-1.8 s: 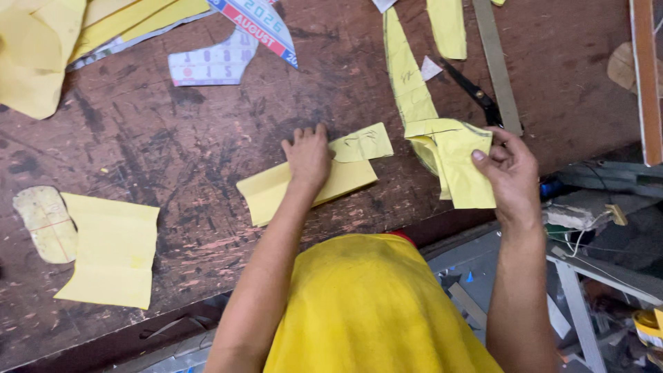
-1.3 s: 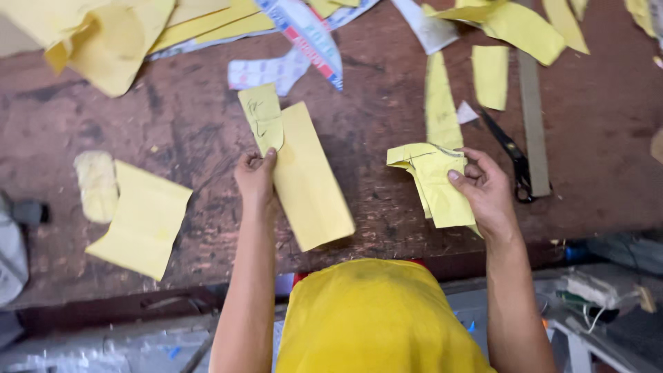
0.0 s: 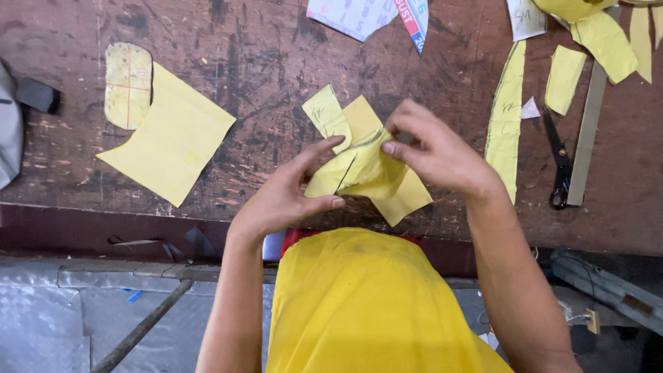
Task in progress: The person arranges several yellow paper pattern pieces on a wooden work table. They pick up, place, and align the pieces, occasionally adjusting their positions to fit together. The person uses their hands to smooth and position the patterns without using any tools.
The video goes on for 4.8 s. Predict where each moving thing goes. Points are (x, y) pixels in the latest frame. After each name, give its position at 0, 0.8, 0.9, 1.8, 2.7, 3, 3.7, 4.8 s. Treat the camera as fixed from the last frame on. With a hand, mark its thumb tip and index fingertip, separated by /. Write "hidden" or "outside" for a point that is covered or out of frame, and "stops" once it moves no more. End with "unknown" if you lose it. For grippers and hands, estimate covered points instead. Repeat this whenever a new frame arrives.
curved yellow pattern piece marked FRL: (357, 168) (260, 163) (271, 161) (297, 149) (644, 35) (598, 61) (476, 68) (456, 135)
folded yellow paper rectangle: (385, 164) (377, 164) (378, 163) (490, 135) (515, 150) (494, 156) (434, 141) (399, 166)
left hand: (343, 204)/(343, 134) (291, 195)/(269, 177) (296, 200)/(272, 181) (306, 163)/(252, 121) (576, 82)/(538, 20) (524, 77)/(515, 54) (408, 121)/(406, 105) (387, 135)/(384, 113)
right hand: (382, 147)/(388, 140) (378, 136)/(388, 102) (389, 155)/(405, 119) (498, 138)/(496, 115) (522, 162)/(527, 139) (490, 170)/(495, 148) (547, 127)/(521, 92) (500, 124)/(539, 81)

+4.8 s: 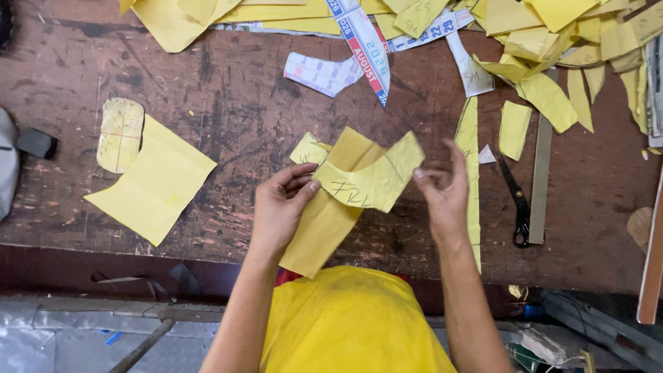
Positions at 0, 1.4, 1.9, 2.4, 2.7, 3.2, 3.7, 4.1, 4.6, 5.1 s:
curved yellow pattern piece marked FRL: (375, 181) (311, 207) (292, 179) (298, 179) (295, 182) (300, 183) (300, 173) (304, 176) stops
folded yellow paper rectangle: (329, 207) (267, 223) (274, 214) (306, 225) (302, 226) (308, 226) (313, 222) (315, 225) (315, 222) (316, 218)
left hand: (318, 181)/(316, 163) (275, 201)/(272, 185) (259, 196)/(249, 186) (285, 212)/(278, 210) (268, 220)/(256, 210) (288, 222)/(278, 199) (305, 218)/(301, 198) (301, 220)/(302, 201) (269, 200)/(263, 181) (283, 214)/(276, 205)
right hand: (414, 173)/(443, 138) (337, 209)/(341, 182) (332, 205)/(336, 178) (303, 213)/(300, 187) (301, 215)/(297, 190) (333, 233)/(345, 203) (335, 237)/(339, 211) (337, 237)/(339, 212) (337, 246)/(359, 212) (342, 230)/(349, 219)

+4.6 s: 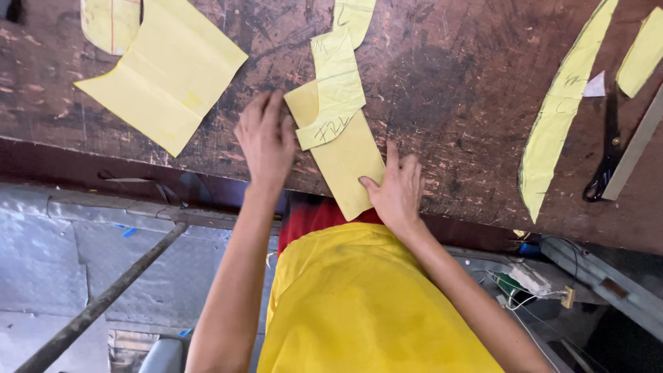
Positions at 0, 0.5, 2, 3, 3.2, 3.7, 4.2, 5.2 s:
curved yellow pattern piece marked FRL: (337, 91) (337, 92) (340, 98) (336, 99) (333, 103) (335, 104) (337, 105) (337, 98)
left hand: (286, 117)/(279, 90) (303, 138)/(294, 124) (345, 152)/(344, 107) (337, 159)/(335, 112) (320, 167)/(327, 118) (319, 167)/(329, 117) (321, 165)/(331, 118) (323, 163)/(332, 116)
right hand: (363, 182)/(396, 144) (373, 165)/(382, 151) (374, 167)/(375, 136) (343, 150)/(353, 115) (342, 152)/(355, 117) (355, 155)/(372, 119) (361, 177)/(378, 141) (363, 176)/(373, 147)

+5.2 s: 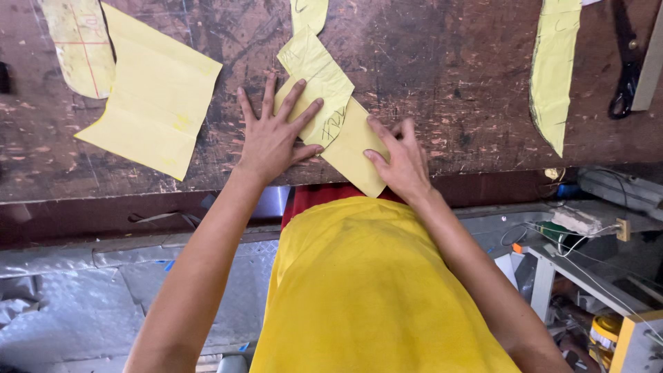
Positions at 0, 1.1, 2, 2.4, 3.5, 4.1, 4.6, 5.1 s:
oval template with red cross lines: (81, 44) (81, 44) (81, 44) (81, 44) (28, 24) (362, 157) (366, 167) (359, 171)
left hand: (324, 152)/(321, 103) (325, 148)/(312, 96) (319, 154)/(316, 98) (313, 154)/(311, 95) (37, 18)/outside (328, 132)/(352, 113) (329, 147)/(352, 125) (331, 149)/(354, 124)
right hand: (369, 157)/(372, 124) (331, 131)/(345, 87) (336, 131)/(349, 88) (329, 129)/(344, 84) (352, 165)/(363, 148) (366, 159)/(389, 128) (359, 178)/(388, 136) (351, 183)/(379, 143)

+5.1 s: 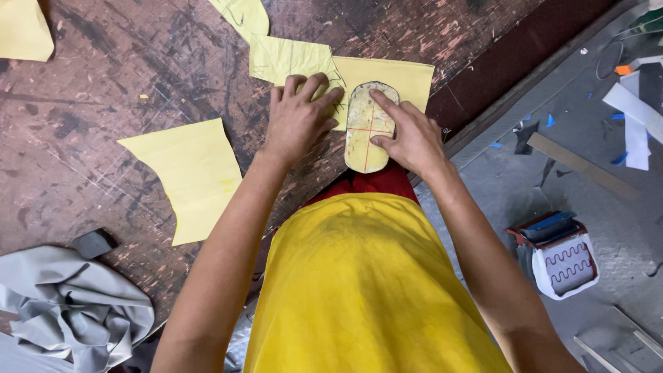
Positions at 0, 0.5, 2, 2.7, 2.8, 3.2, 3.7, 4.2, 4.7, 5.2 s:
curved yellow pattern piece marked FRL: (297, 66) (297, 68) (292, 75) (291, 76) (292, 71) (297, 66) (305, 110) (320, 64) outside outside
folded yellow paper rectangle: (354, 94) (354, 94) (349, 95) (344, 101) (344, 97) (343, 97) (361, 115) (356, 92) (353, 49) (336, 27)
oval template with red cross lines: (370, 128) (369, 129) (371, 129) (359, 132) (356, 129) (346, 137) (361, 153) (322, 132) (288, 71) (265, 56)
left hand: (334, 126)/(339, 89) (336, 123)/(341, 91) (347, 143)/(351, 96) (341, 141)/(342, 83) (343, 140)/(339, 80) (287, 134)/(271, 117) (412, 160)/(411, 166) (358, 143)/(338, 153) (311, 101)/(285, 103) (321, 77)/(287, 78)
right hand: (372, 144)/(374, 90) (371, 144)/(371, 90) (385, 131)/(398, 117) (354, 125)/(354, 109) (356, 126)/(353, 110) (351, 120)/(348, 103) (306, 105)/(278, 93) (317, 58)/(291, 33) outside outside

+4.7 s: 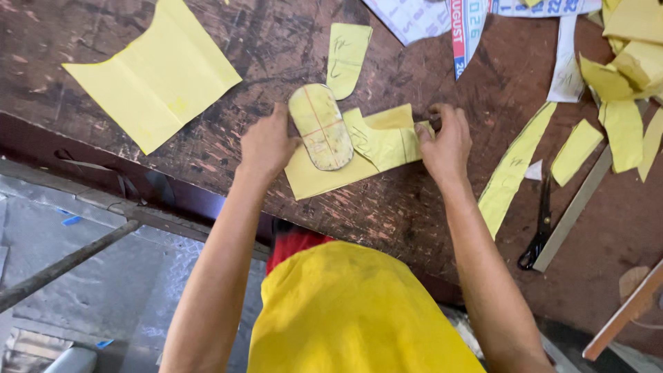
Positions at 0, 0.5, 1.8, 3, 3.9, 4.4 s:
curved yellow pattern piece marked FRL: (385, 144) (391, 131) (409, 160) (403, 163) stops
folded yellow paper rectangle: (350, 153) (361, 138) (368, 167) (363, 166) (363, 158) (369, 158)
oval template with red cross lines: (321, 127) (330, 113) (351, 156) (343, 148) (343, 148) (339, 143)
left hand: (297, 142)/(281, 119) (325, 148)/(310, 121) (371, 182)/(367, 154) (369, 206)/(369, 193) (364, 192)/(360, 179) (338, 167)/(323, 139)
right hand: (417, 127)/(430, 112) (414, 132)/(419, 107) (448, 129)/(454, 108) (387, 133)/(380, 114) (395, 165)/(388, 145) (397, 173)/(390, 148)

